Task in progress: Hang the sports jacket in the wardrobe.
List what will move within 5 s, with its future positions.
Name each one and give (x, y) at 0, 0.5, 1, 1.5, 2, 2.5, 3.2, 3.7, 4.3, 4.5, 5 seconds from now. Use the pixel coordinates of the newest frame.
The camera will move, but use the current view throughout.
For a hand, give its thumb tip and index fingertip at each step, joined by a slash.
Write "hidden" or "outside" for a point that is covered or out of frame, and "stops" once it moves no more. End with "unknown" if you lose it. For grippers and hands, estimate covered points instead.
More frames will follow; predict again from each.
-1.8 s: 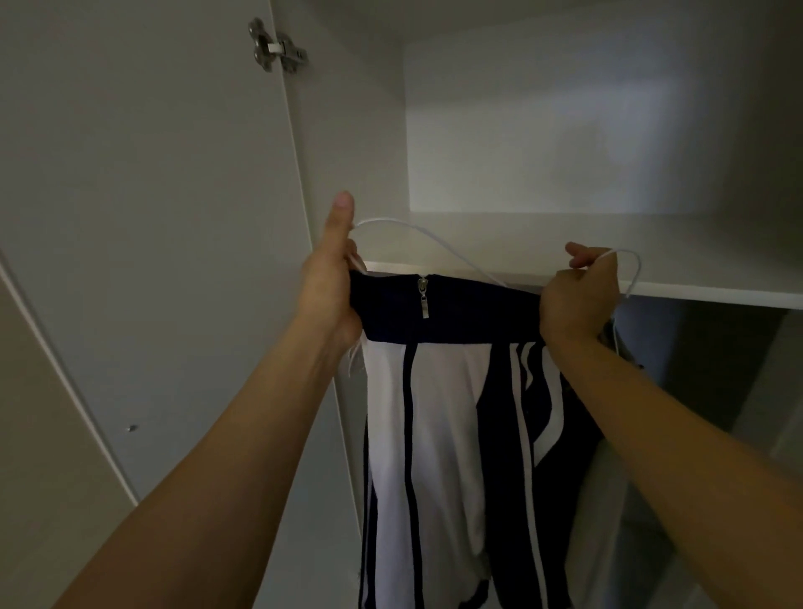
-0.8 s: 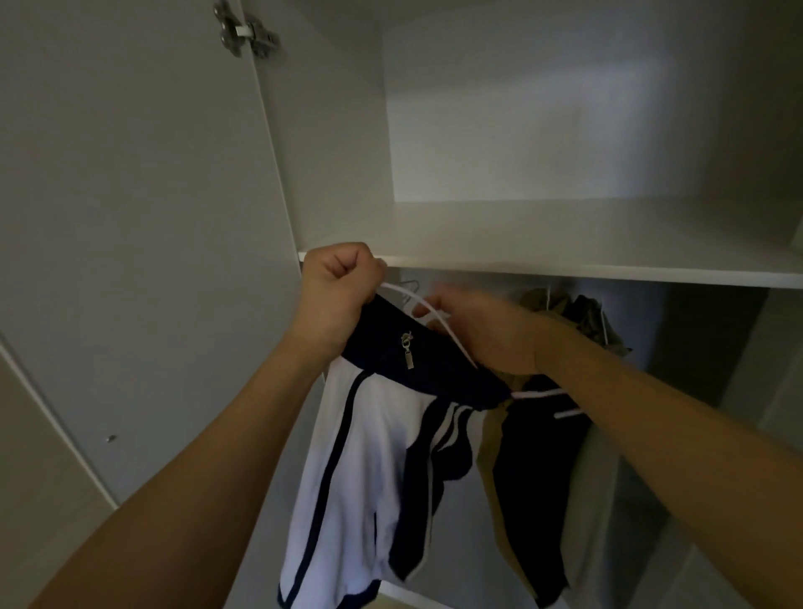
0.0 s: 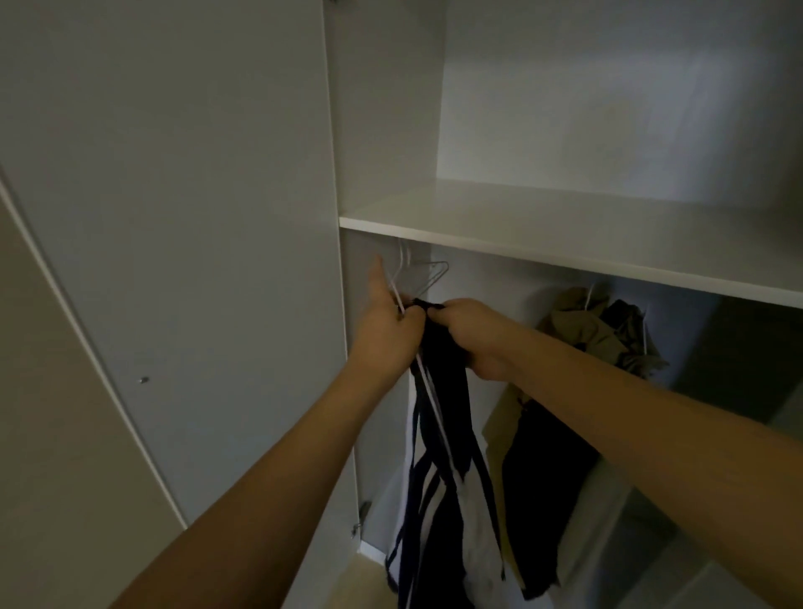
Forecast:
navy and white sports jacket: (442, 458) (451, 432) (445, 427) (464, 427) (468, 422) (461, 429) (465, 449) (480, 436) (489, 444) (502, 445) (504, 409)
white wire hanger: (439, 421) (426, 413) (409, 383) (410, 369) (424, 395) (422, 416) (455, 424) (501, 397) (522, 419) (556, 426) (587, 374)
left hand: (411, 305)/(381, 255) (425, 307)/(385, 229) (427, 304)/(439, 207) (453, 223)/(469, 271) (475, 263)/(478, 342) (475, 281)/(479, 343) (501, 308)/(486, 336) (495, 365)/(488, 369) (476, 320)/(494, 334) (482, 313)/(504, 319) (449, 395)/(461, 415)
right hand: (425, 308)/(412, 324) (444, 299)/(438, 303) (477, 289)/(475, 292) (479, 280)/(477, 291) (495, 280)/(488, 290) (488, 282)/(498, 277) (492, 266)/(488, 279) (497, 216)/(490, 244) (473, 223)/(452, 270) (447, 293)/(454, 315) (507, 238)/(500, 233)

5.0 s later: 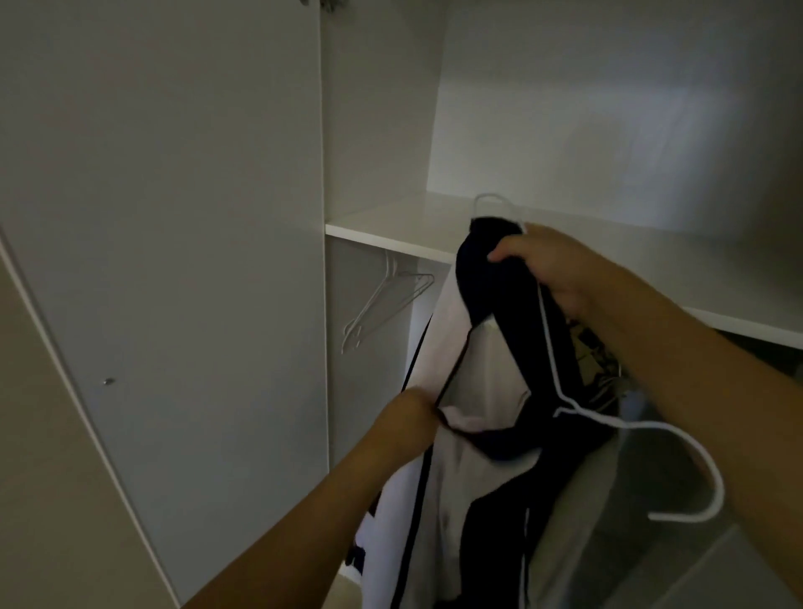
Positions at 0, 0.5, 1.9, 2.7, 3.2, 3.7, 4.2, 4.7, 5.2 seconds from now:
navy and white sports jacket: (477, 427) (463, 450) (474, 429) (470, 458) (455, 443) (445, 448) (444, 441) (443, 437) (411, 450)
white wire hanger: (558, 396) (489, 419) (473, 323) (419, 415) (465, 352) (450, 341) (472, 312) (451, 305) (430, 325)
left hand: (424, 410)/(434, 431) (524, 357)/(491, 351) (456, 343)/(478, 363) (424, 366)/(416, 362) (436, 299)/(449, 288) (412, 299)/(419, 281) (314, 330)/(352, 319) (403, 312)/(395, 329) (386, 330)/(365, 354)
right hand: (487, 257)/(480, 251) (468, 248)/(467, 255) (517, 273)/(514, 276) (489, 307)/(497, 320) (489, 328)/(477, 328) (456, 378)/(457, 356) (474, 320)/(477, 335) (523, 340)/(566, 281) (539, 375)/(537, 382)

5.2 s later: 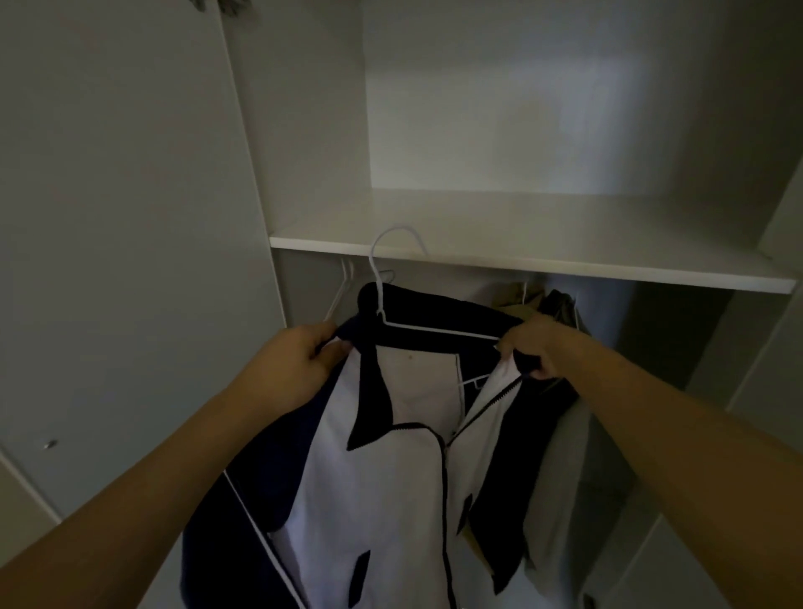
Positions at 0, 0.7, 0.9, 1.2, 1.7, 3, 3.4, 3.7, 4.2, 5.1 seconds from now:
navy and white sports jacket: (389, 452) (393, 424) (398, 412) (397, 409) (396, 438) (439, 363) (429, 393) (413, 373) (415, 368) (407, 372)
white wire hanger: (389, 324) (373, 282) (387, 270) (379, 268) (374, 296) (442, 275) (445, 292) stops
left hand: (344, 337)/(326, 366) (326, 306)/(332, 334) (340, 298)/(341, 331) (335, 297)/(331, 332) (333, 323)/(329, 353) (426, 292)/(429, 298) (436, 319)/(439, 306) (464, 368)/(469, 347) (474, 363)/(474, 362) (481, 371)/(478, 375)
right hand: (503, 354)/(502, 361) (437, 379)/(448, 362) (418, 389)/(415, 391) (418, 391)/(422, 402) (425, 399)/(427, 406) (462, 342)/(463, 344) (470, 356)/(472, 359) (475, 360)/(473, 363) (474, 385)/(471, 375) (479, 387)/(486, 395)

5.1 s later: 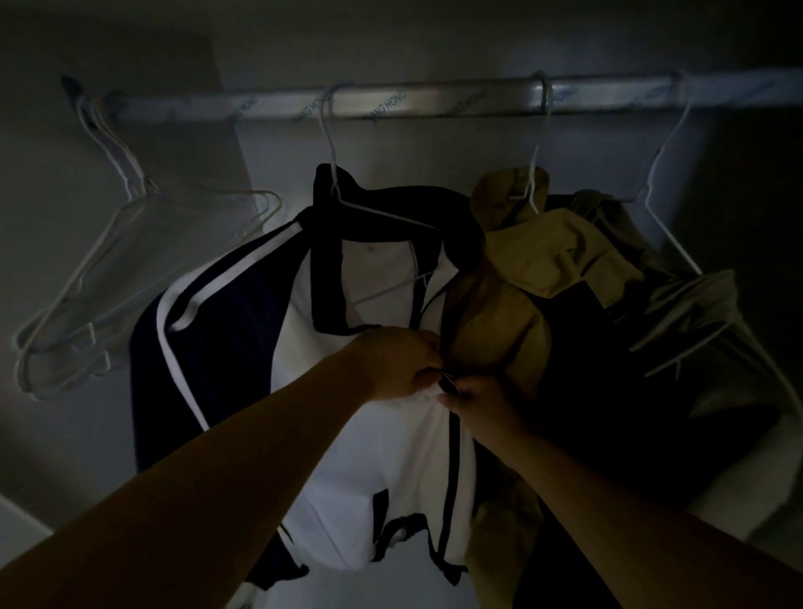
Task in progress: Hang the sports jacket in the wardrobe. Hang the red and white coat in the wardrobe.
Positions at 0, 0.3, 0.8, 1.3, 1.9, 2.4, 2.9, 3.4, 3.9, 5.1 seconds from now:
navy and white sports jacket: (326, 364) (335, 372) (334, 384) (355, 369) (403, 377) (430, 413) (422, 358) stops
white wire hanger: (345, 203) (345, 203) (345, 203) (364, 196) (400, 164) (457, 140) outside hidden hidden hidden
left hand: (440, 366)/(436, 371) (419, 315)/(416, 322) (355, 243)/(346, 234) (327, 257)/(327, 267) (390, 263)/(392, 275) (464, 263)/(447, 260) outside/(756, 327) unknown
right hand: (439, 394)/(454, 411) (434, 401)/(446, 420) (423, 302)/(421, 307) (422, 212)/(414, 218) (493, 232)/(462, 240) (584, 246)/(563, 259) unknown

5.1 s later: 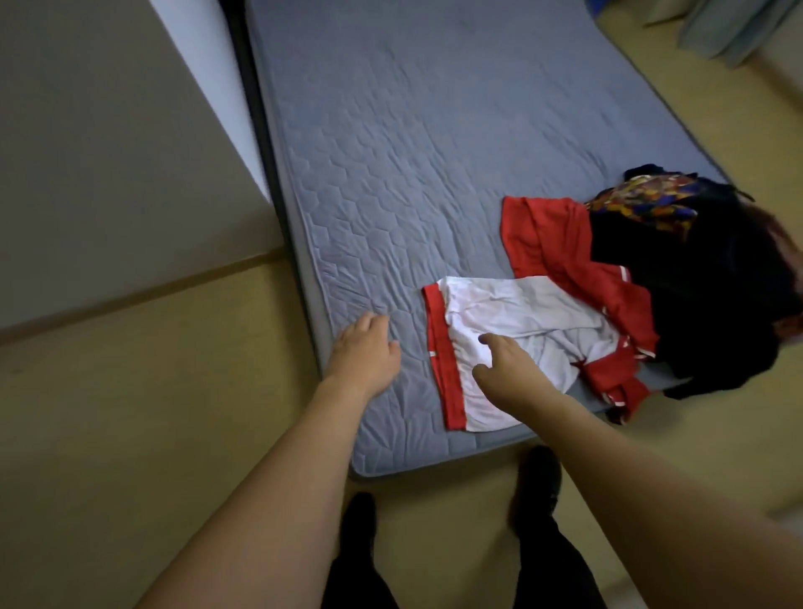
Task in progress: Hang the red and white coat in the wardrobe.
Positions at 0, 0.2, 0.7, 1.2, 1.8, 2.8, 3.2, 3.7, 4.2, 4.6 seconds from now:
red and white coat: (540, 345) (540, 345) (548, 342) (550, 349) (514, 362) (519, 347) (506, 349) (442, 413) outside outside
left hand: (394, 337)/(382, 317) (481, 308)/(466, 294) (593, 285)/(605, 263) (595, 278)/(600, 278) (504, 304)/(493, 291) (566, 336)/(533, 322) (488, 342)/(499, 331) (401, 395)/(409, 412) unknown
right hand: (480, 366)/(481, 342) (586, 327)/(582, 307) (637, 316)/(664, 302) (628, 314)/(633, 314) (592, 330)/(620, 317) (553, 297)/(551, 306) (517, 313)/(514, 320) (424, 383)/(425, 351) unknown

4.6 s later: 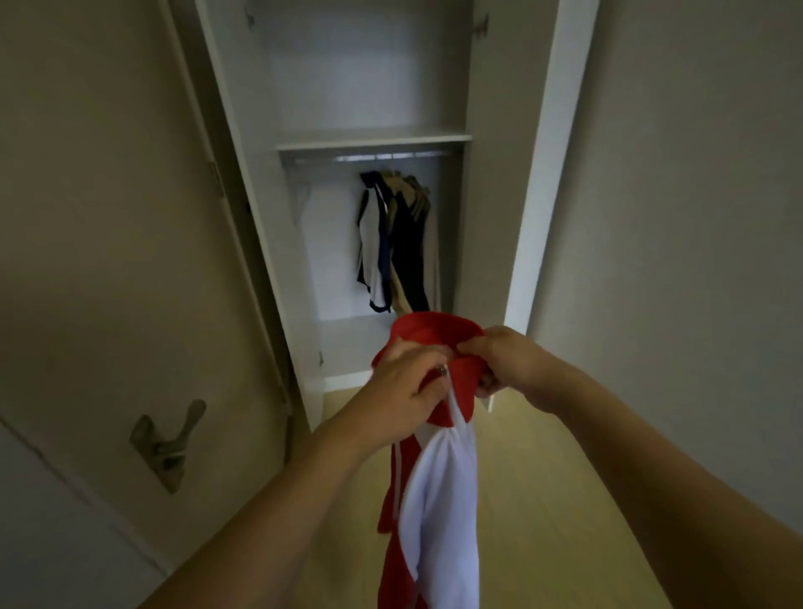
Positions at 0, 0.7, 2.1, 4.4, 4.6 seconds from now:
red and white coat: (433, 458) (399, 250) (389, 198) (348, 205) (345, 226)
left hand: (447, 377)/(460, 357) (395, 205)/(393, 215) (366, 176)/(358, 174) (342, 200)/(342, 199) (310, 194)/(301, 195)
right hand: (457, 345)/(462, 366) (413, 196)/(410, 201) (362, 172)/(363, 177) unknown

